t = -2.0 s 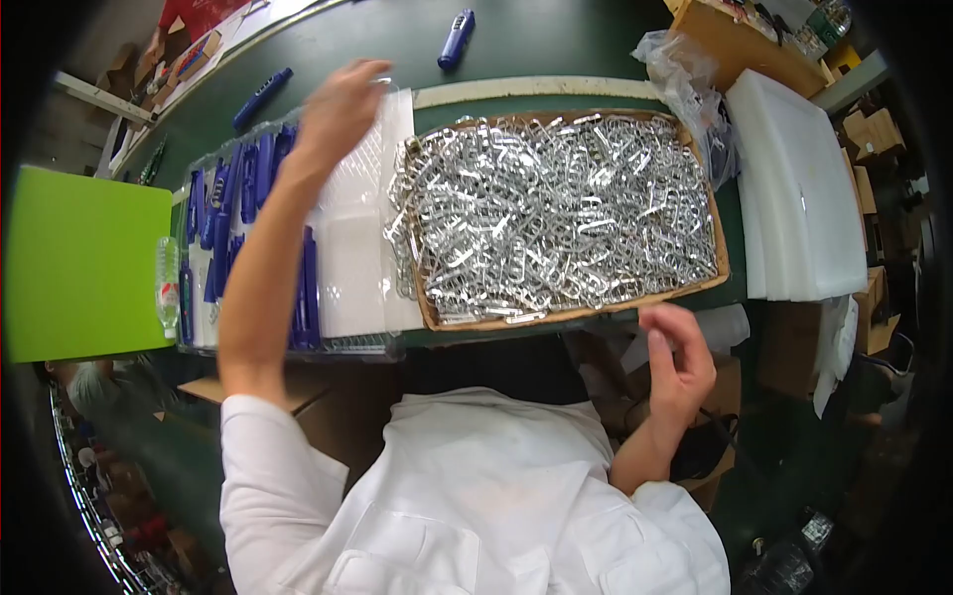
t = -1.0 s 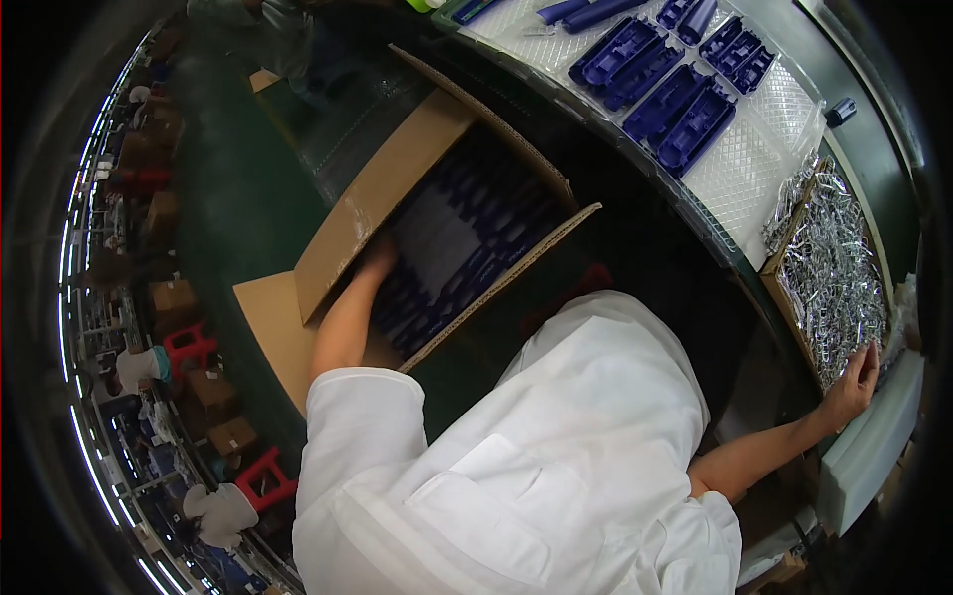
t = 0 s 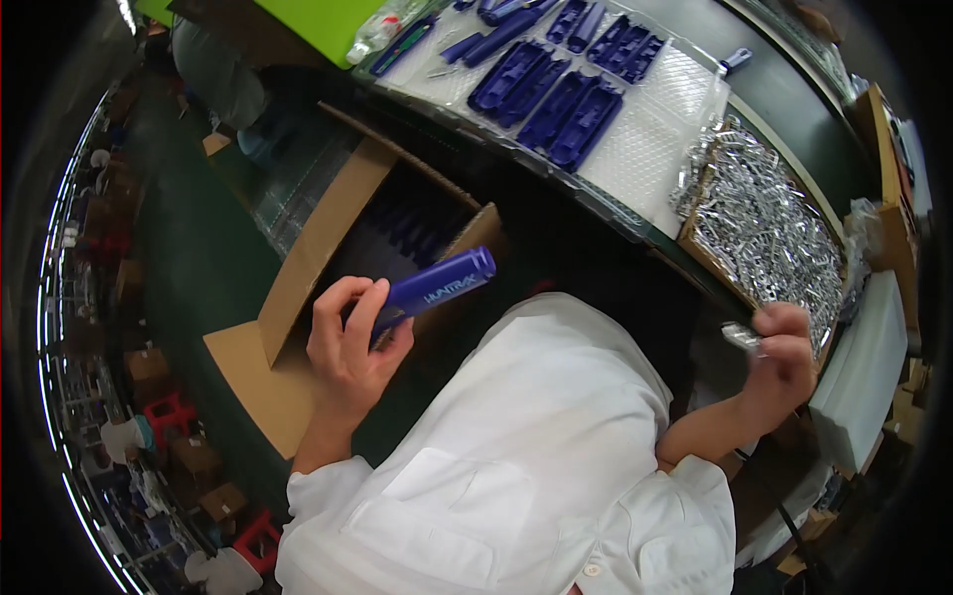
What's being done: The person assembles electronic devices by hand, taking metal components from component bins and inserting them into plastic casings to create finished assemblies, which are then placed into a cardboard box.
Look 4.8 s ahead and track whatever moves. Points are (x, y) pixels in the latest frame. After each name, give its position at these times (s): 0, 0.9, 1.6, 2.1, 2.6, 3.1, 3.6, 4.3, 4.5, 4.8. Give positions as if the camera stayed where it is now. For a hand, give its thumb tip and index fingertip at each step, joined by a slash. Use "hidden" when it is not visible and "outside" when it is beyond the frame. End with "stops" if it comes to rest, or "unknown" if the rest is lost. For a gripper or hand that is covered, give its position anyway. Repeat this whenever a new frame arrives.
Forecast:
blue plastic casing: (432, 287) (663, 266) (669, 298) (686, 311) (680, 318) (685, 313) (683, 306) (708, 329) (711, 331) (723, 326)
silver button frame: (742, 336) (666, 345) (727, 312) (699, 309) (688, 314) (683, 314) (694, 320) (710, 331) (713, 334) (729, 326)
left hand: (402, 314)/(385, 281) (689, 280)/(700, 251) (661, 312)/(679, 282) (665, 327)/(684, 302) (659, 335)/(684, 310) (663, 328)/(686, 299) (670, 310)/(667, 317) (671, 342)/(704, 301) (674, 345)/(704, 305) (685, 345)/(717, 301)
right hand: (751, 347)/(763, 340) (677, 350)/(683, 338) (741, 316)/(753, 304) (717, 309)/(725, 304) (704, 308)/(714, 305) (704, 305)/(725, 286) (685, 306)/(698, 292) (736, 353)/(740, 288) (739, 351)/(745, 288) (754, 343)/(758, 283)

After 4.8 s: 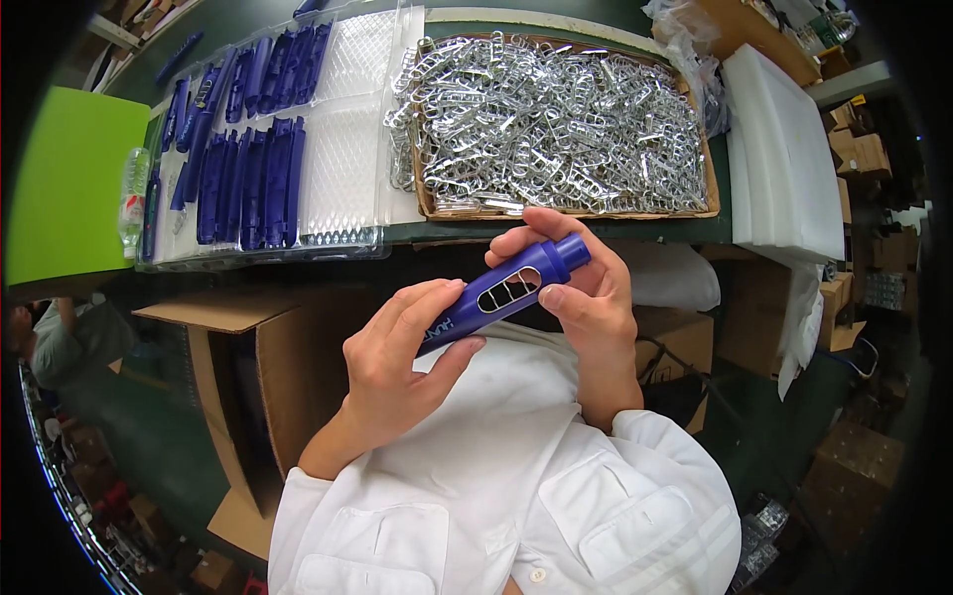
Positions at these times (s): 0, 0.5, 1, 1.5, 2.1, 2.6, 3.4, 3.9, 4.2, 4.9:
blue plastic casing: (503, 292) (496, 26) outside outside (223, 74) stops
blue plastic casing: hidden hidden hidden hidden hidden hidden (288, 384) (235, 408) (226, 446) (498, 327)
silver button frame: (508, 290) (467, 36) outside hidden hidden hidden hidden hidden hidden hidden
silver button frame: hidden hidden hidden hidden (629, 83) (670, 114) (651, 123) (583, 186) (560, 209) (499, 318)
left hand: (478, 336)/(462, 283) (445, 96)/(418, 52) outside (163, 242)/(154, 214) (274, 421)/(269, 417) (255, 381)/(247, 376) (281, 396)/(282, 381) (241, 399)/(233, 392) (205, 450)/(221, 411) (473, 361)/(510, 308)
right hand: (547, 293)/(525, 206) (594, 231)/(595, 174) (629, 237)/(638, 202) (590, 89)/(591, 72) (630, 88)/(625, 67) (671, 119)/(674, 99) (654, 136)/(653, 120) (604, 170)/(602, 154) (582, 191)/(584, 174) (523, 298)/(528, 291)

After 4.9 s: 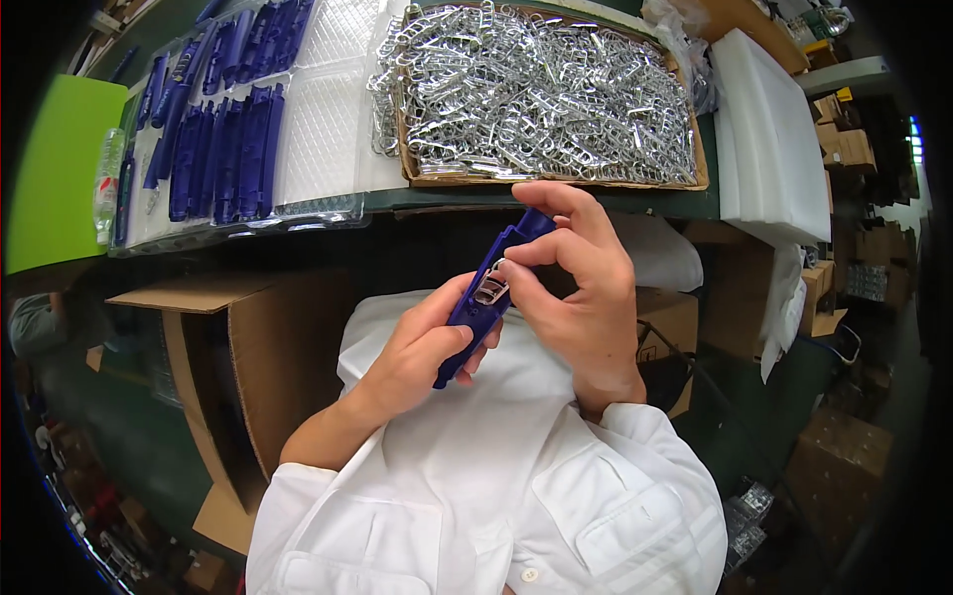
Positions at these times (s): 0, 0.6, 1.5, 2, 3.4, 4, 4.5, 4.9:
blue plastic casing: (488, 295) (474, 276) (484, 251) (497, 268) outside outside stops
silver button frame: (491, 284) (462, 276) (482, 267) (495, 262) outside hidden hidden hidden
left hand: (462, 333)/(499, 277) (449, 316)/(475, 269) (465, 266)/(469, 290) (479, 311)/(470, 245) outside (270, 36)/(271, 12) (179, 195)/(183, 187) (159, 319)/(173, 320)
right hand: (516, 262)/(522, 254) (481, 256)/(490, 245) (491, 249)/(486, 221) (548, 283)/(526, 195) (616, 219)/(617, 190) (636, 96)/(633, 77) (642, 100)/(650, 86) (644, 109)/(651, 87)

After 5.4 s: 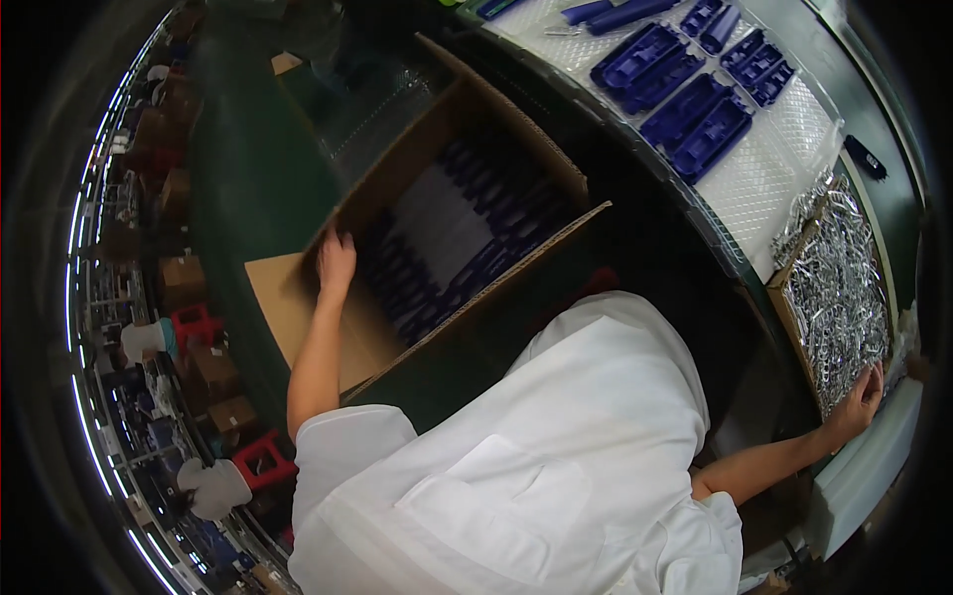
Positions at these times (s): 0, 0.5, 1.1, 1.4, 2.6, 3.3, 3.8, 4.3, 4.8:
silver button frame: (874, 366) (876, 346) (858, 374) (855, 364) (798, 413) (773, 387) (766, 379) hidden hidden
left hand: (347, 235)/(334, 222) (385, 263)/(380, 247) (386, 260)/(380, 254) (381, 247)/(368, 239) (753, 406)/(768, 385) (741, 403)/(758, 383) (743, 396)/(763, 373) (755, 374)/(747, 382) (752, 400)/(767, 387)
right hand: (869, 366)/(875, 359) (875, 355)/(879, 346) (863, 383)/(869, 372) (862, 376)/(869, 366) (803, 419)/(816, 420) (787, 392)/(795, 396) (788, 387)/(813, 383) (768, 375)/(786, 366) (783, 395)/(806, 379)

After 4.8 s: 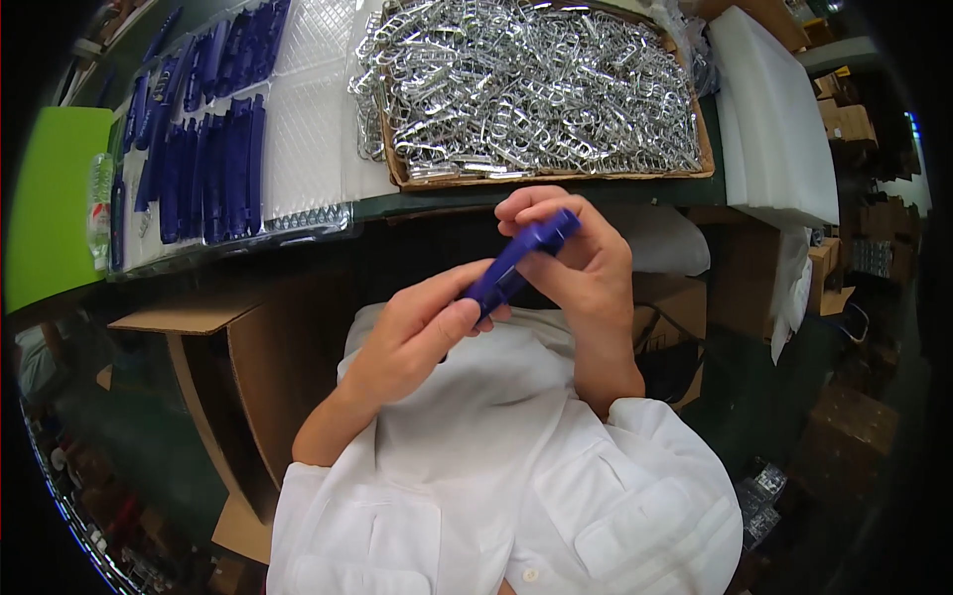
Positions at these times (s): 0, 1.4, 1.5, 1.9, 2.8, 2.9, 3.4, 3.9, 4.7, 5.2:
blue plastic casing: (514, 266) (527, 266) (527, 268) (517, 296) outside outside outside outside stops
silver button frame: hidden (534, 276) (532, 277) (526, 298) outside outside outside hidden hidden hidden
silver button frame: hidden hidden hidden hidden hidden hidden hidden hidden (695, 57) (690, 82)
left hand: (480, 309)/(500, 266) (493, 314)/(492, 267) (492, 315)/(491, 268) (491, 340)/(484, 297) (425, 14)/outside outside outside (156, 357)/(147, 336) (294, 456)/(289, 452) (284, 437)/(266, 427)
right hand: (522, 254)/(522, 211) (578, 270)/(539, 181) (576, 272)/(538, 183) (564, 279)/(533, 215) (646, 259)/(637, 227) (646, 253)/(638, 224) (670, 215)/(669, 193) (658, 117)/(664, 100) (695, 65)/(702, 62) (678, 113)/(663, 100)

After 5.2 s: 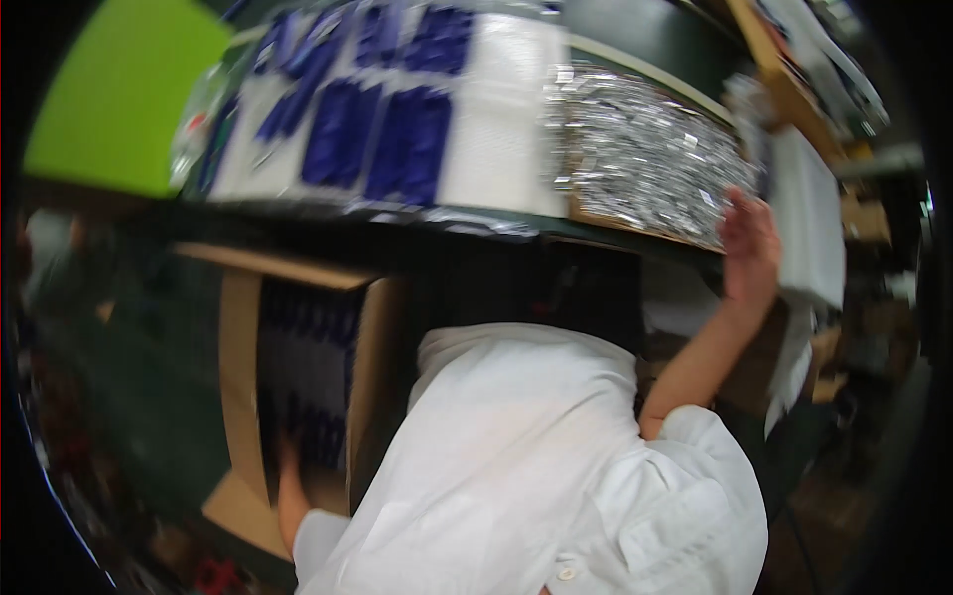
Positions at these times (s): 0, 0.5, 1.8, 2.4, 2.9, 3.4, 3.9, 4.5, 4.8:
blue plastic casing: hidden (268, 385) (684, 243) (673, 282) (669, 271) (665, 266) (686, 276) stops
silver button frame: (759, 188) (757, 223) (735, 264) (683, 282) (663, 274) hidden hidden (686, 283) (689, 282)
left hand: (302, 427)/(283, 412) (289, 395)/(266, 388) (673, 268)/(680, 243) (653, 301)/(664, 283) (647, 294)/(657, 275) (649, 276)/(649, 288) (657, 300)/(672, 264) (653, 307)/(676, 258) (656, 305)/(680, 257)
right hand: (753, 209)/(745, 199) (756, 233)/(760, 230) (747, 263)/(763, 255) (702, 269)/(710, 266) (691, 258)/(709, 234) (665, 263)/(686, 246) (702, 290)/(710, 240) (707, 304)/(709, 236) (709, 303)/(711, 234)

